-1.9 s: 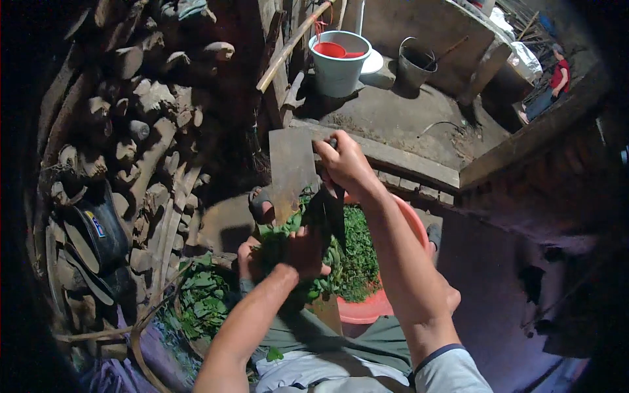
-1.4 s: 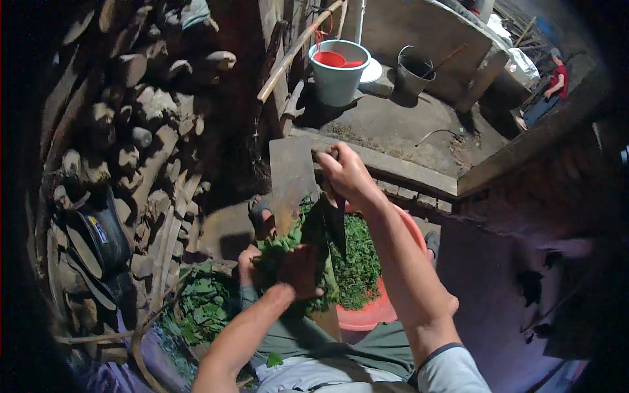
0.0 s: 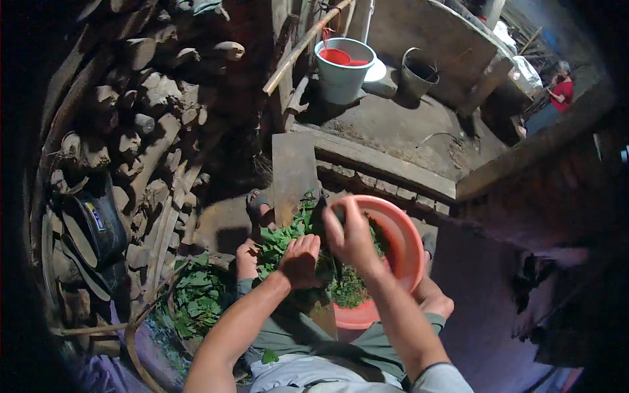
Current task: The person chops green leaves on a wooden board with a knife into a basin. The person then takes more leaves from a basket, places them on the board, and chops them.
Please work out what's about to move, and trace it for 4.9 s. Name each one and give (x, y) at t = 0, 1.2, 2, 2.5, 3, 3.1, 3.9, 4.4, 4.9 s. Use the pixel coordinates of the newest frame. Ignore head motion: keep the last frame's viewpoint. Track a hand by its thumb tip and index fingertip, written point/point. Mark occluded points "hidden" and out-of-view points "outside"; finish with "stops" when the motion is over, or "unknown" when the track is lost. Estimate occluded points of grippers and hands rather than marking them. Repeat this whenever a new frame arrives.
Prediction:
hinged chopping knife with dark blade: (327, 224) (337, 186) (336, 242) stops
bunch of green leaves: (289, 252) (296, 251) (296, 252) (285, 246) (285, 244) (290, 244) (297, 243) (269, 241) (287, 249)
left hand: (320, 277)/(317, 241) (319, 279)/(314, 230) (318, 274)/(316, 229) (307, 272)/(306, 226) (305, 277)/(303, 230) (309, 281)/(307, 231) (312, 259)/(311, 234) (291, 282)/(295, 259) (309, 267)/(301, 234)
right hand: (326, 214)/(335, 208) (319, 117)/(322, 128) (325, 283)/(331, 278) (314, 348)/(315, 348) (303, 295)/(311, 293) (304, 294)/(311, 291) (277, 241)/(288, 233) (265, 228)/(282, 234) (316, 281)/(326, 257)

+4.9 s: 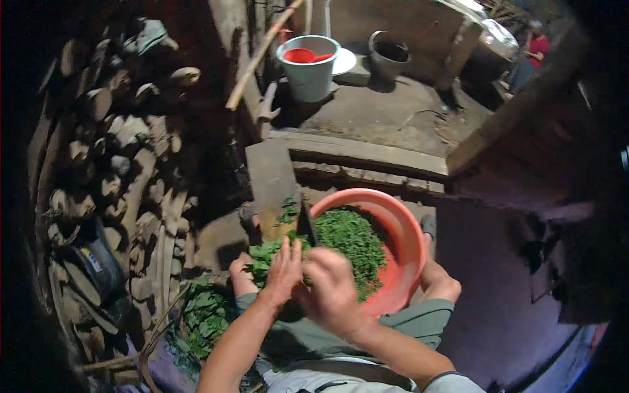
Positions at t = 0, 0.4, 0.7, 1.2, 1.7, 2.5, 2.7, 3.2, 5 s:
hinged chopping knife with dark blade: (308, 228) (291, 228) (303, 198) (308, 218) (302, 233) (307, 229) (310, 210) (314, 227) (307, 244)
bunch of green leaves: (275, 259) (270, 268) (281, 254) (275, 256) (275, 254) (274, 258) (282, 256) (280, 257) (266, 273)
left hand: (299, 273)/(286, 242) (309, 279)/(291, 246) (306, 268)/(297, 236) (298, 274)/(294, 243) (304, 275)/(297, 237) (298, 271)/(296, 247) (306, 276)/(304, 242) (300, 273)/(297, 243) (306, 295)/(289, 272)
right hand: (296, 288)/(297, 264) (289, 215)/(290, 198) (271, 139)/(282, 135) (284, 180)/(290, 166) (305, 245)/(306, 233) (288, 190)/(292, 177) (283, 153)/(292, 146) (288, 183)/(294, 172) (291, 287)/(286, 258)

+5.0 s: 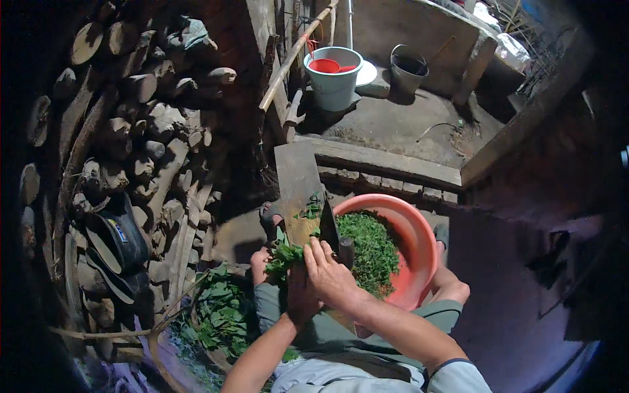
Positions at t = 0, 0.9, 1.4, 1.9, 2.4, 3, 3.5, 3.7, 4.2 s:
hinged chopping knife with dark blade: (334, 236) (334, 236) (334, 236) (340, 227) (327, 225) (327, 222) (335, 214) (332, 229) (327, 219)
bunch of green leaves: (293, 261) (298, 277) (289, 287) (305, 280) (294, 253) (297, 252) (303, 250) (300, 250) (296, 250)
left hand: (328, 288)/(314, 264) (322, 311)/(322, 266) (324, 307)/(320, 278) (320, 297)/(319, 268) (312, 261)/(309, 235) (316, 262)/(315, 238) (317, 268)/(319, 238) (320, 261)/(317, 241) (322, 259)/(311, 231)
right hand: (317, 275)/(315, 246) (327, 315)/(321, 294) (333, 301)/(324, 279) (323, 178)/(329, 169) (330, 228)/(331, 216) (331, 230)/(335, 218) (323, 175)/(330, 164) (335, 241)/(337, 229) (330, 202)/(336, 192)

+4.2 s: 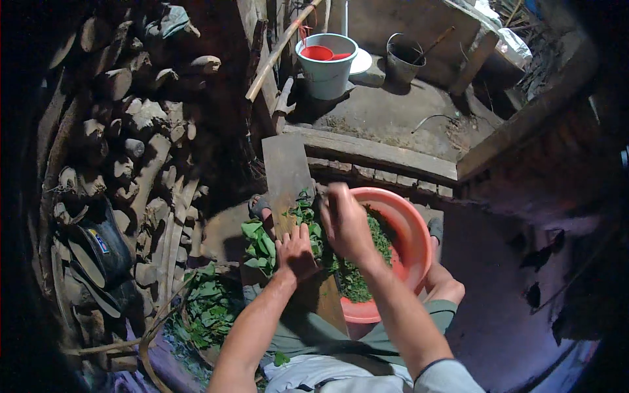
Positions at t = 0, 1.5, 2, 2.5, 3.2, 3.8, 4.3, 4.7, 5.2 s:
hinged chopping knife with dark blade: (322, 216) (325, 223) (327, 221) (336, 205) (339, 204) (339, 208) (323, 221) (335, 223) (336, 209)
bunch of green leaves: (289, 248) (294, 253) (293, 254) (302, 250) (305, 251) (303, 251) (291, 249) (295, 246) (301, 251)
left hand: (316, 257)/(305, 228) (315, 261)/(311, 236) (319, 272)/(314, 242) (322, 272)/(321, 233) (322, 275)/(326, 241) (317, 270)/(317, 240) (311, 256)/(311, 232) (317, 267)/(316, 237) (317, 272)/(323, 236)
right hand: (325, 201)/(332, 190) (329, 241)/(332, 230) (324, 200)/(332, 188) (320, 152)/(325, 142) (321, 145)/(328, 136) (321, 160)/(326, 152) (324, 236)/(326, 225) (322, 181)/(327, 171) (319, 152)/(325, 147)

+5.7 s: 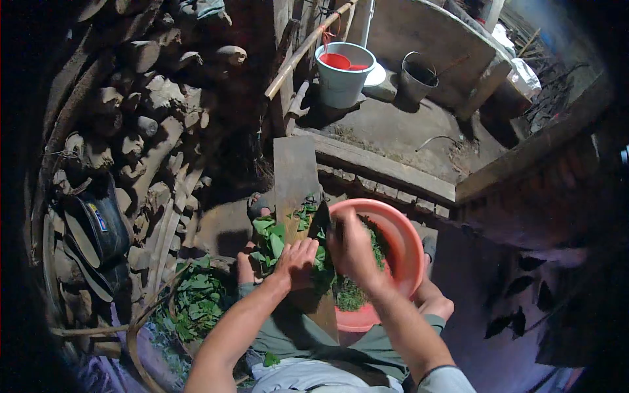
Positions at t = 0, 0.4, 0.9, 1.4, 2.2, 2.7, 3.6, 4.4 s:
hinged chopping knife with dark blade: (327, 224) (337, 230) (347, 215) (333, 223) (340, 236) (337, 229) (332, 232) (331, 243)
bunch of green leaves: (292, 253) (296, 248) (307, 251) (299, 252) (296, 254) (304, 245) (299, 249) (285, 268)
left hand: (314, 262)/(317, 241) (317, 261)/(318, 240) (321, 274)/(323, 239) (319, 261)/(322, 239) (317, 263)/(319, 239) (322, 256)/(323, 242) (318, 253)/(323, 235) (311, 287)/(306, 258)
right hand: (336, 225)/(339, 215) (335, 193)/(342, 182) (336, 155)/(342, 146) (337, 223)/(342, 211) (338, 204)/(342, 194) (339, 249)/(344, 237) (336, 257)/(341, 248) (311, 277)/(316, 257)

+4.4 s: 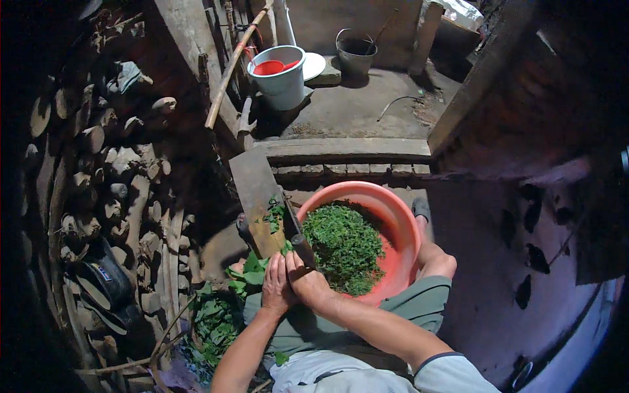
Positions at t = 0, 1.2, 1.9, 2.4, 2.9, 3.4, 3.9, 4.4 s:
hinged chopping knife with dark blade: (298, 236) (298, 236) (296, 230) (294, 223) (299, 199) (295, 221) (292, 220) (299, 215)
bunch of green leaves: (267, 273) (269, 282) (280, 290) (283, 282) (274, 255) stops
left hand: (301, 284)/(283, 258) (298, 301)/(293, 262) (308, 295)/(305, 275) (307, 301)/(312, 272) (295, 267)/(287, 243) (290, 254)/(287, 241) (293, 257)/(286, 243) (297, 257)/(291, 242)
right hand: (294, 274)/(290, 254) (304, 295)/(298, 278) (299, 255)/(296, 232) (275, 209)/(275, 192) (260, 153)/(270, 142) (290, 227)/(292, 212) (280, 207)/(281, 196) (269, 173)/(276, 159)

